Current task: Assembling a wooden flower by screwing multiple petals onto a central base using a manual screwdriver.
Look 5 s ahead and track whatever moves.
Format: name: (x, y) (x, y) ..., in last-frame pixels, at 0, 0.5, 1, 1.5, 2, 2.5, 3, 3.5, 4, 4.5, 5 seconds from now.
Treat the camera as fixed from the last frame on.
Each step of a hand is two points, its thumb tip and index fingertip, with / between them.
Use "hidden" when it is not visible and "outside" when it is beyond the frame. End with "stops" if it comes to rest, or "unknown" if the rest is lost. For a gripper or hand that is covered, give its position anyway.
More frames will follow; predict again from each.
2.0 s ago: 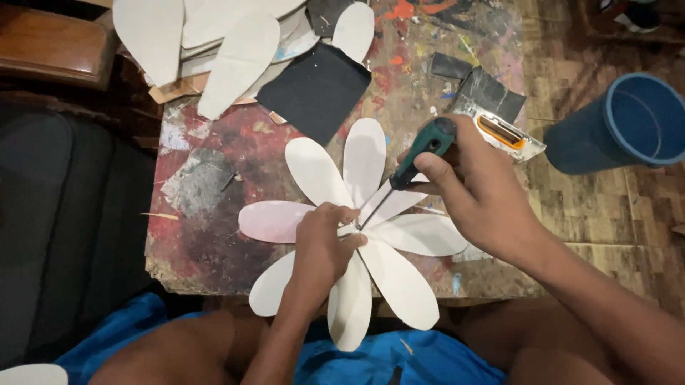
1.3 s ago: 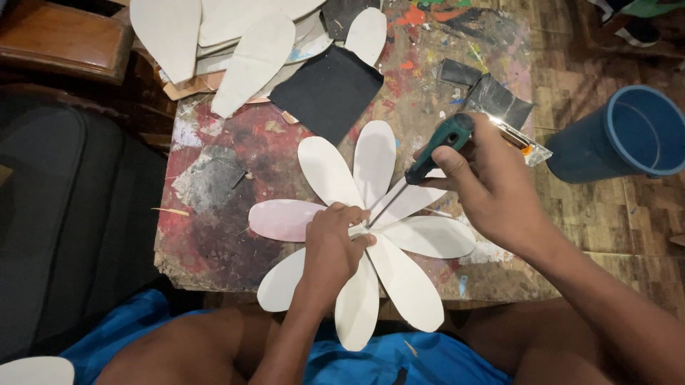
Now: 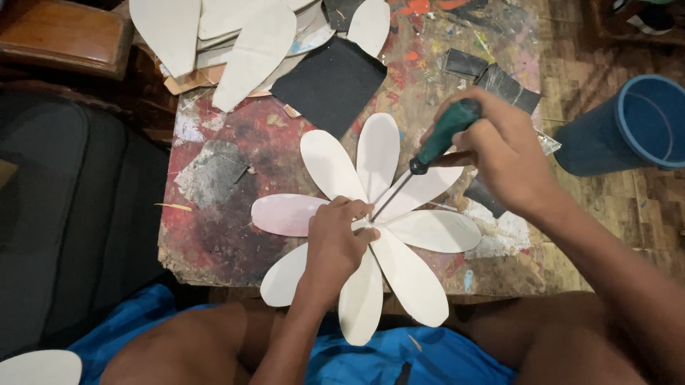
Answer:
green-handled screwdriver: (426, 158) (417, 167) (416, 175) (419, 181) (423, 186) (431, 183) (421, 188) (423, 183) (413, 197) (419, 205) (420, 185)
right hand: (463, 136)/(439, 125) (450, 156)/(425, 119) (450, 165)/(429, 133) (408, 173)/(441, 141) (426, 163)/(484, 167) (435, 175)/(481, 161) (458, 180)/(435, 155) (437, 180)/(439, 148) (405, 172)/(466, 175) (463, 184)/(434, 185) (415, 180)/(439, 198)

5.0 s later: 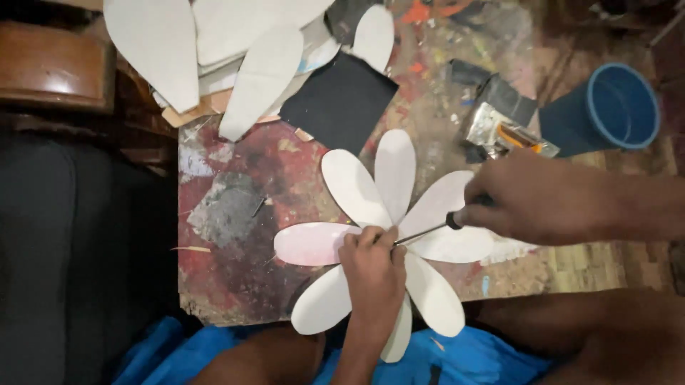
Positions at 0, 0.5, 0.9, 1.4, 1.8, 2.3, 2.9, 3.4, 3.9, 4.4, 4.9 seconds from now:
green-handled screwdriver: (458, 218) (456, 232) (458, 227) (463, 235) (456, 238) (462, 227) (453, 221) (452, 235) (450, 235) (470, 247) (474, 242)
right hand: (455, 216)/(476, 229) (467, 240)/(460, 236) (452, 220)/(469, 244) (484, 254)/(463, 245) (447, 226)/(466, 255) (489, 251)/(461, 239) (488, 227)/(462, 220) (447, 243)/(443, 247) (471, 251)/(452, 223) (459, 240)/(483, 265) (484, 235)/(488, 209)

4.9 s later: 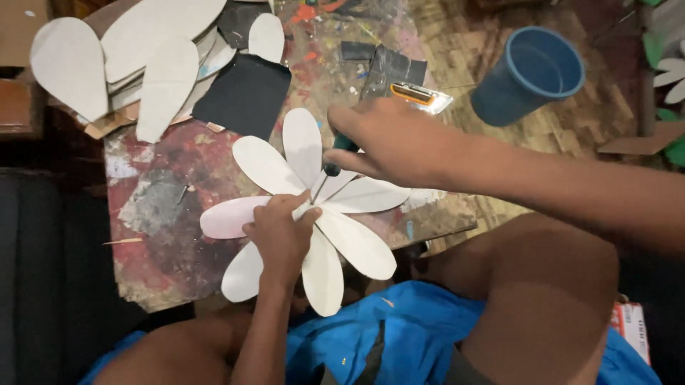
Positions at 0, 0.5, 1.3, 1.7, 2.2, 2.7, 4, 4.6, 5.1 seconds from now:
green-handled screwdriver: (335, 164) (331, 151) (332, 165) (328, 162) (337, 158) (333, 155) (354, 117) (389, 113) (380, 131)
left hand: (319, 213)/(309, 196) (318, 210)/(306, 196) (313, 216)/(307, 194) (313, 216)/(308, 193) (313, 212)/(308, 197) (317, 211)/(308, 197) (313, 221)/(299, 200) (304, 236)/(291, 217) (302, 237)/(288, 217)
right hand: (336, 153)/(342, 133) (339, 142)/(324, 120) (342, 166)/(335, 144) (314, 151)/(341, 123) (336, 154)/(354, 114) (343, 143)/(345, 114) (359, 86)/(388, 89) (420, 122)/(421, 102) (407, 161)/(407, 132)

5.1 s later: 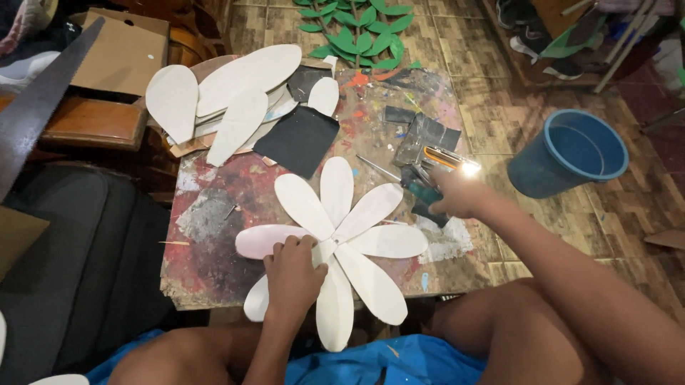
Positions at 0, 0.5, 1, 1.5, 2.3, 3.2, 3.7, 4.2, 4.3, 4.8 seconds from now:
green-handled screwdriver: (409, 185) (405, 192) (430, 186) (430, 186) (430, 186) (268, 212) (261, 208) (236, 209) stops
white wooden flower: (334, 242) (331, 247) (338, 228) (302, 212) (367, 213) (384, 242) (398, 248) (355, 237) (358, 241) (346, 241)
left hand: (322, 267)/(313, 246) (321, 275)/(310, 253) (320, 255)/(313, 228) (289, 233)/(285, 216) (354, 257)/(352, 222) (270, 229)/(258, 212) (255, 232)/(251, 222) (321, 258)/(309, 250) (334, 269)/(317, 262) (319, 268)/(311, 266)
right hand: (430, 216)/(434, 189) (427, 217)/(427, 201) (447, 235)/(439, 205) (467, 216)/(451, 223) (407, 224)/(376, 215) (405, 223)/(392, 223) (398, 233)/(387, 232) (395, 243)/(383, 247) (397, 248)/(384, 255) (409, 260)/(402, 262)

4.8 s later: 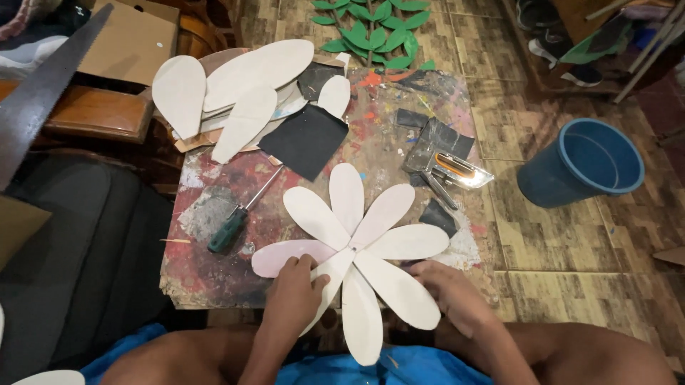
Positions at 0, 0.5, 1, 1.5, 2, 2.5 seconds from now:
left hand: (325, 276)/(316, 272) (325, 276)/(319, 249) (334, 221)/(319, 201) (335, 221)/(326, 206) (356, 201)/(352, 178) (345, 234)/(345, 202)
right hand: (417, 272)/(410, 274) (385, 311)/(396, 264) (391, 308)/(393, 260) (389, 308)/(391, 259) (389, 312)/(390, 264) (388, 313)/(389, 265)

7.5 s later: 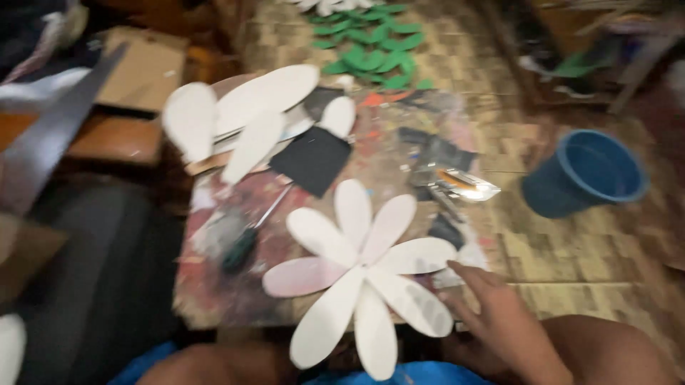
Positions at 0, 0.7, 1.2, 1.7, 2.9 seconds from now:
right hand: (443, 299)/(447, 264) (423, 313)/(424, 276) (423, 316)/(423, 281) (427, 319)/(423, 281) (402, 333)/(402, 290)

